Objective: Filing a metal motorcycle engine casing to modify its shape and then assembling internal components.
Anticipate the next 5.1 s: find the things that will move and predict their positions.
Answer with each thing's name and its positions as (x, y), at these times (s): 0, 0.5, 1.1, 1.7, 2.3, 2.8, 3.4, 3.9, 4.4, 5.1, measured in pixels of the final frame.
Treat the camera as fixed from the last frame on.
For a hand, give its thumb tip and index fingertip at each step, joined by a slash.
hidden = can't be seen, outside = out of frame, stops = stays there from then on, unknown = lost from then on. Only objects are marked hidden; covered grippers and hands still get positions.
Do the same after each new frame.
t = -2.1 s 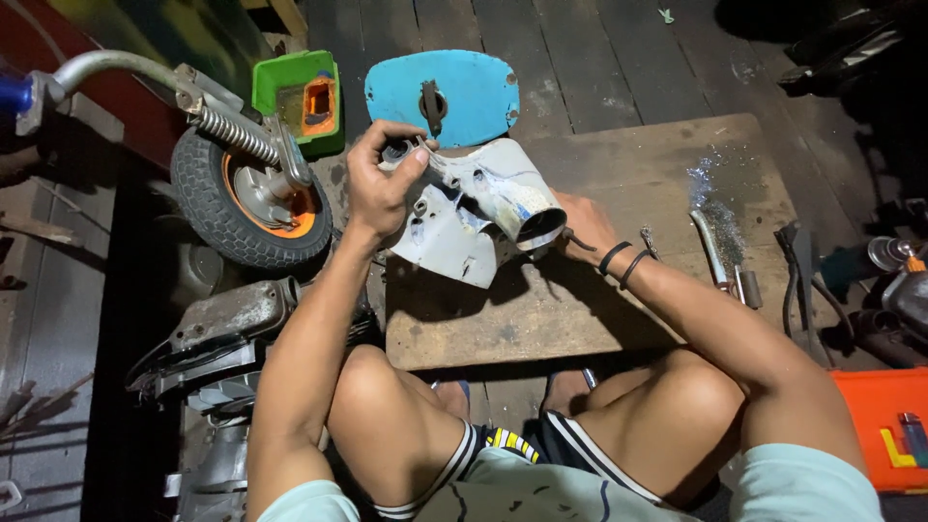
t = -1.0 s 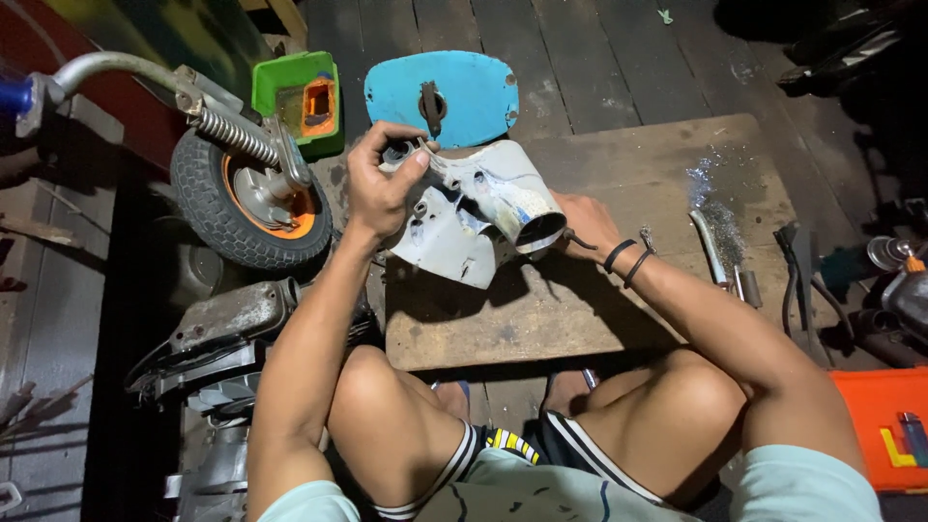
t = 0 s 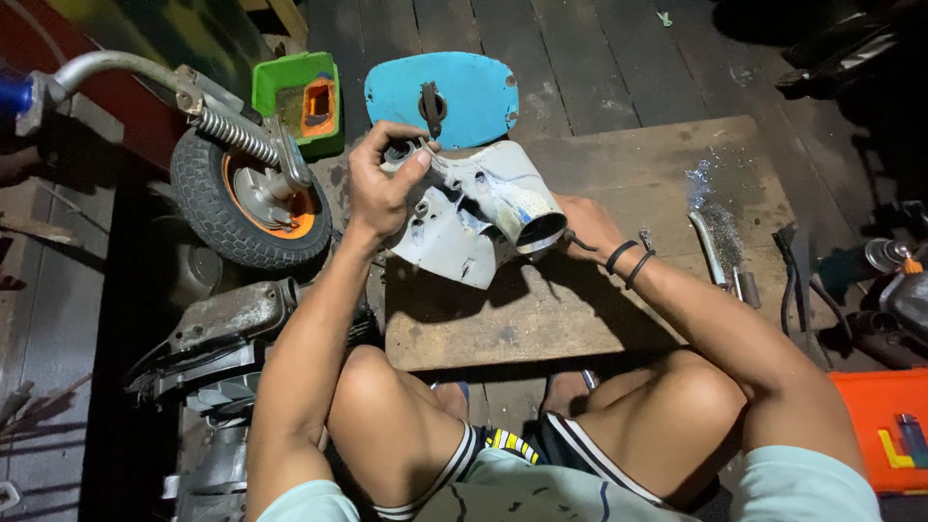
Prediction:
white painted metal motorcycle casing: (470, 204) (470, 206) (470, 206) (472, 206) (464, 192) (462, 189) (469, 186) stops
long dark metal file: (570, 236) (570, 237) (571, 237) (571, 236) (555, 225) (603, 186) (573, 183) (562, 172) (566, 179) (554, 165)
left hand: (429, 152)/(427, 138) (429, 153)/(428, 137) (431, 154)/(430, 138) (437, 148)/(435, 129) (434, 135)/(411, 118) (429, 126)/(406, 121) (438, 124)/(409, 121) (450, 127)/(417, 119) (443, 125)/(412, 116) (439, 125)/(408, 116)
right hand: (552, 226)/(540, 198) (549, 228)/(538, 203) (547, 225)/(542, 213) (547, 222)/(551, 223) (542, 224)/(543, 206) (570, 189)/(567, 183) (547, 208)/(562, 215) (553, 216)/(556, 208) (553, 216)/(566, 215) (554, 219)/(561, 215)

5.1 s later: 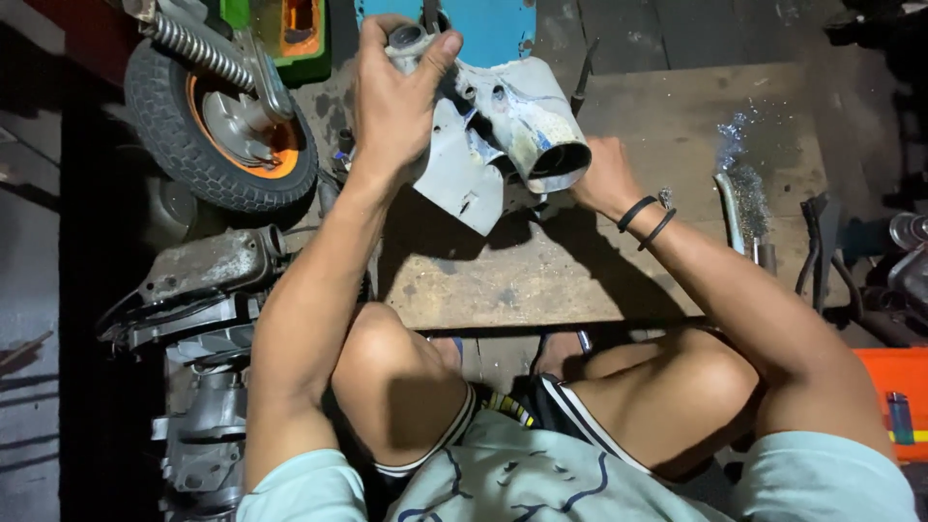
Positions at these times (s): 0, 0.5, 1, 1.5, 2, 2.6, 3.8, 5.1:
right hand: (570, 168)/(578, 164) (579, 167)/(575, 152) (573, 169)/(571, 153) (569, 167)/(570, 156) (568, 168)/(566, 152) stops

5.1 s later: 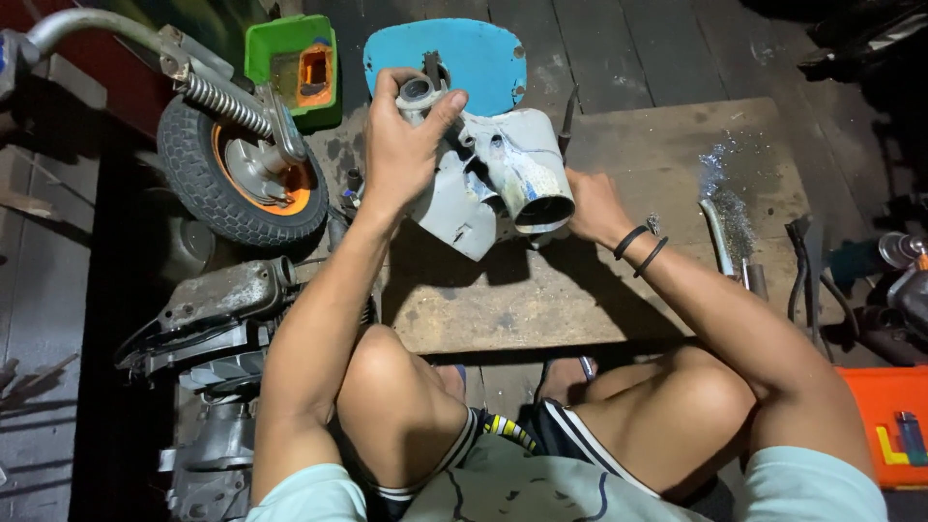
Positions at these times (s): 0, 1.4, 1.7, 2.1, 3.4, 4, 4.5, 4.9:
long dark metal file: (564, 141) (563, 142) (562, 143) (564, 140) (569, 144) (570, 150) (568, 156) (569, 160)

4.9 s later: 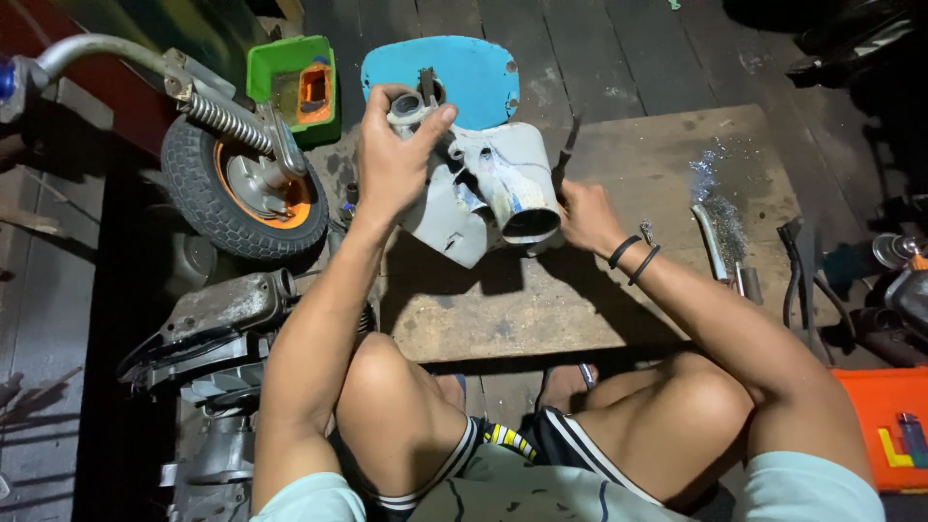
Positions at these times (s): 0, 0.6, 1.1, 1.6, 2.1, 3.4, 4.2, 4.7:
long dark metal file: (560, 171) (570, 180) (570, 176) (568, 178) stops
right hand: (554, 203)/(562, 201) (550, 202)/(576, 217) (550, 204)/(565, 211) (546, 211)/(574, 221) (543, 216)/(550, 209) (545, 212)/(559, 211) (548, 208)/(559, 208) (553, 208)/(555, 198)

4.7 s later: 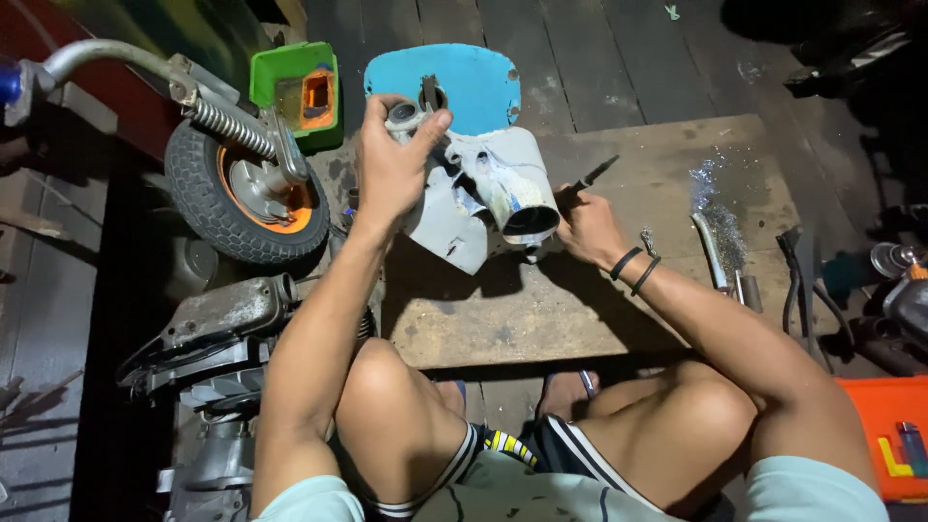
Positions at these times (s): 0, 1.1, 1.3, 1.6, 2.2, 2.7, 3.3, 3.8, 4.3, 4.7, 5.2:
long dark metal file: (573, 190) (580, 193) (576, 190) (577, 188) (582, 183) (580, 183) (577, 179) (569, 178) (579, 178) (561, 176) (571, 172)
right hand: (555, 213)/(557, 203) (552, 217)/(557, 212) (553, 218)/(567, 222) (553, 217)/(556, 207) (553, 217)/(564, 223) (562, 217)/(557, 210) (552, 208)/(553, 211) (546, 211)/(551, 203) (550, 213)/(567, 226) (547, 215)/(559, 209) (552, 210)/(570, 218)

